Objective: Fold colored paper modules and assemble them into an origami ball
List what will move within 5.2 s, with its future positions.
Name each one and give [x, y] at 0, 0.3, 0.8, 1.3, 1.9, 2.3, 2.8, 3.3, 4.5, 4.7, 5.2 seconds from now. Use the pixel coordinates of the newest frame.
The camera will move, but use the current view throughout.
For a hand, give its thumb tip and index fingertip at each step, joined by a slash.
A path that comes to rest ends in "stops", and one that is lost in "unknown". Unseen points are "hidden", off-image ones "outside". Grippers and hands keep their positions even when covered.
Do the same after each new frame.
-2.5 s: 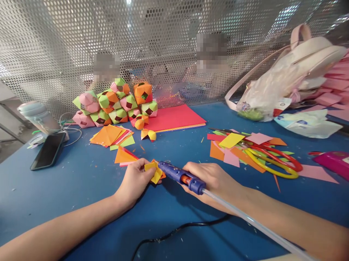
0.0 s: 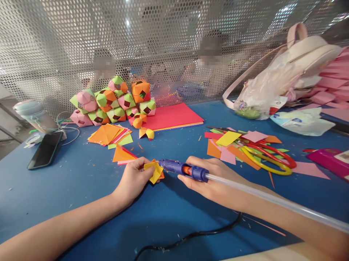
blue hot glue gun: [184, 170] [184, 168] [184, 168] [184, 166] [188, 144] [192, 145] stops
yellow and orange folded paper module: [155, 171] [155, 171] [155, 173] [155, 171] [152, 168] [154, 170] [164, 184] [165, 183] [167, 191] [165, 184] [167, 181]
left hand: [157, 168]/[155, 171] [157, 168]/[155, 171] [158, 168]/[156, 171] [158, 167]/[155, 171] [157, 164]/[152, 167] [159, 165]/[155, 169] [168, 176]/[164, 183] [162, 172]/[161, 177] [164, 178]/[163, 181] [160, 175]/[158, 176] [167, 179]/[163, 172]
right hand: [184, 175]/[196, 178] [183, 175]/[195, 178] [182, 174]/[194, 177] [182, 173]/[190, 177] [182, 148]/[185, 153] [191, 178]/[205, 187] [170, 176]/[170, 178] [171, 177]/[169, 176] [169, 175]/[171, 184] [169, 171]/[168, 178] [175, 172]/[173, 177]

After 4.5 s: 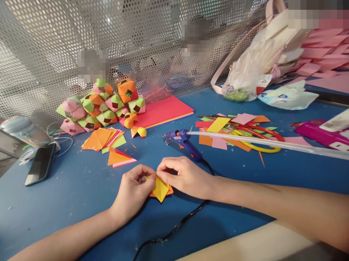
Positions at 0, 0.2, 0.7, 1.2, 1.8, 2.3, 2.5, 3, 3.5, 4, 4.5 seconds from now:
blue hot glue gun: [181, 138] [181, 138] [181, 138] [181, 138] [181, 138] [178, 137] [172, 147] [170, 164] stops
yellow and orange folded paper module: [160, 188] [157, 181] [160, 178] [157, 178] [150, 170] [147, 169] [145, 168] [147, 170] stops
left hand: [157, 175]/[156, 179] [152, 173]/[151, 175] [159, 176]/[155, 170] [158, 173]/[153, 169] [151, 163]/[151, 165] [148, 163]/[148, 166] [147, 161]/[146, 166] [148, 164]/[146, 167] [148, 165]/[147, 168] stops
right hand: [161, 172]/[163, 181] [159, 168]/[159, 175] [166, 168]/[165, 173] [163, 168]/[166, 175] [190, 161]/[213, 167] [180, 147]/[184, 149] [176, 156]/[181, 162] [172, 167]/[180, 171] [173, 169]/[182, 173] stops

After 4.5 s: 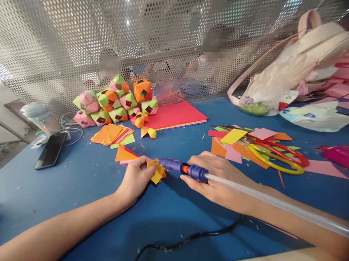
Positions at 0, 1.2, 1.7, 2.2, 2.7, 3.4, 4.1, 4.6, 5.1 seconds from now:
blue hot glue gun: [184, 169] [187, 165] [187, 165] [187, 164] [190, 155] [191, 144] stops
yellow and orange folded paper module: [156, 172] [157, 170] [156, 170] [156, 170] [155, 168] [158, 172] [167, 185] stops
left hand: [157, 165]/[157, 169] [157, 164]/[156, 167] [158, 164]/[156, 167] [158, 164]/[156, 167] [157, 161]/[154, 165] [161, 165]/[160, 169] [168, 174]/[167, 177] [164, 172]/[165, 179] [165, 174]/[165, 180]
right hand: [186, 174]/[195, 179] [186, 172]/[197, 177] [185, 171]/[196, 175] [186, 170]/[195, 174] [189, 163]/[189, 164] [200, 163]/[222, 172] [174, 176]/[175, 178] [172, 177]/[172, 176] [175, 178]/[173, 188]

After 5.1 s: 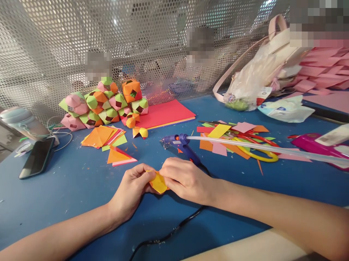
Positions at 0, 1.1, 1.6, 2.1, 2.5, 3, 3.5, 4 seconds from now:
yellow and orange folded paper module: [158, 183] [160, 186] [161, 188] [160, 182] [160, 177] [158, 183] [158, 182] [153, 174]
left hand: [156, 173]/[157, 178] [158, 178]/[160, 179] [158, 177]/[159, 183] [158, 176]/[160, 172] [155, 172]/[156, 174] [158, 174]/[152, 178] [159, 172]/[161, 175] [152, 164]/[154, 169]
right hand: [166, 176]/[165, 185] [162, 173]/[167, 180] [164, 175]/[166, 183] [164, 172]/[165, 178] [163, 175]/[164, 173] [161, 175]/[161, 176] [162, 170]/[165, 178] unknown

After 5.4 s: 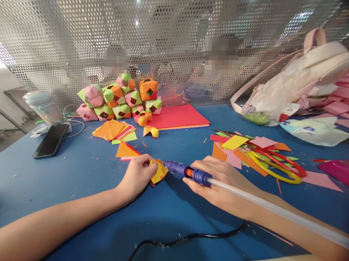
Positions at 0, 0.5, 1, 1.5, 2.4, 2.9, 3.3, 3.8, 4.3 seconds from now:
blue hot glue gun: [188, 173] [187, 172] [187, 171] [190, 168] [195, 144] stops
yellow and orange folded paper module: [159, 172] [159, 172] [159, 172] [160, 172] [157, 170] [167, 182] [166, 182] [168, 184] [170, 188]
left hand: [158, 164]/[157, 169] [159, 164]/[158, 170] [160, 164]/[158, 169] [159, 163]/[158, 169] [159, 161]/[156, 165] [168, 170]/[168, 178] [163, 170]/[165, 177] [167, 171]/[168, 177] [169, 174]/[169, 179]
right hand: [186, 176]/[195, 181] [187, 177]/[195, 181] [187, 175]/[196, 180] [188, 174]/[198, 181] [200, 162]/[218, 171] [172, 172]/[175, 175] [173, 175]/[173, 175] [176, 176]/[175, 181] [175, 174]/[178, 185]

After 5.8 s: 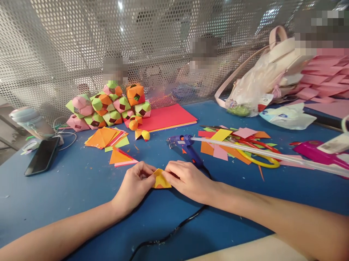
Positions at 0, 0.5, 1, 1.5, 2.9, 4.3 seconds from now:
yellow and orange folded paper module: [161, 179] [147, 153] [143, 145] stops
left hand: [156, 176]/[153, 178] [146, 152]/[140, 153] [143, 148]/[139, 141] [140, 142]/[139, 143] [112, 138]/[112, 138] [162, 178]/[162, 166]
right hand: [165, 172]/[170, 181] [164, 174]/[168, 181] [163, 180]/[168, 184] [165, 183]/[170, 185] [172, 182]/[174, 188] [166, 184]/[170, 191]

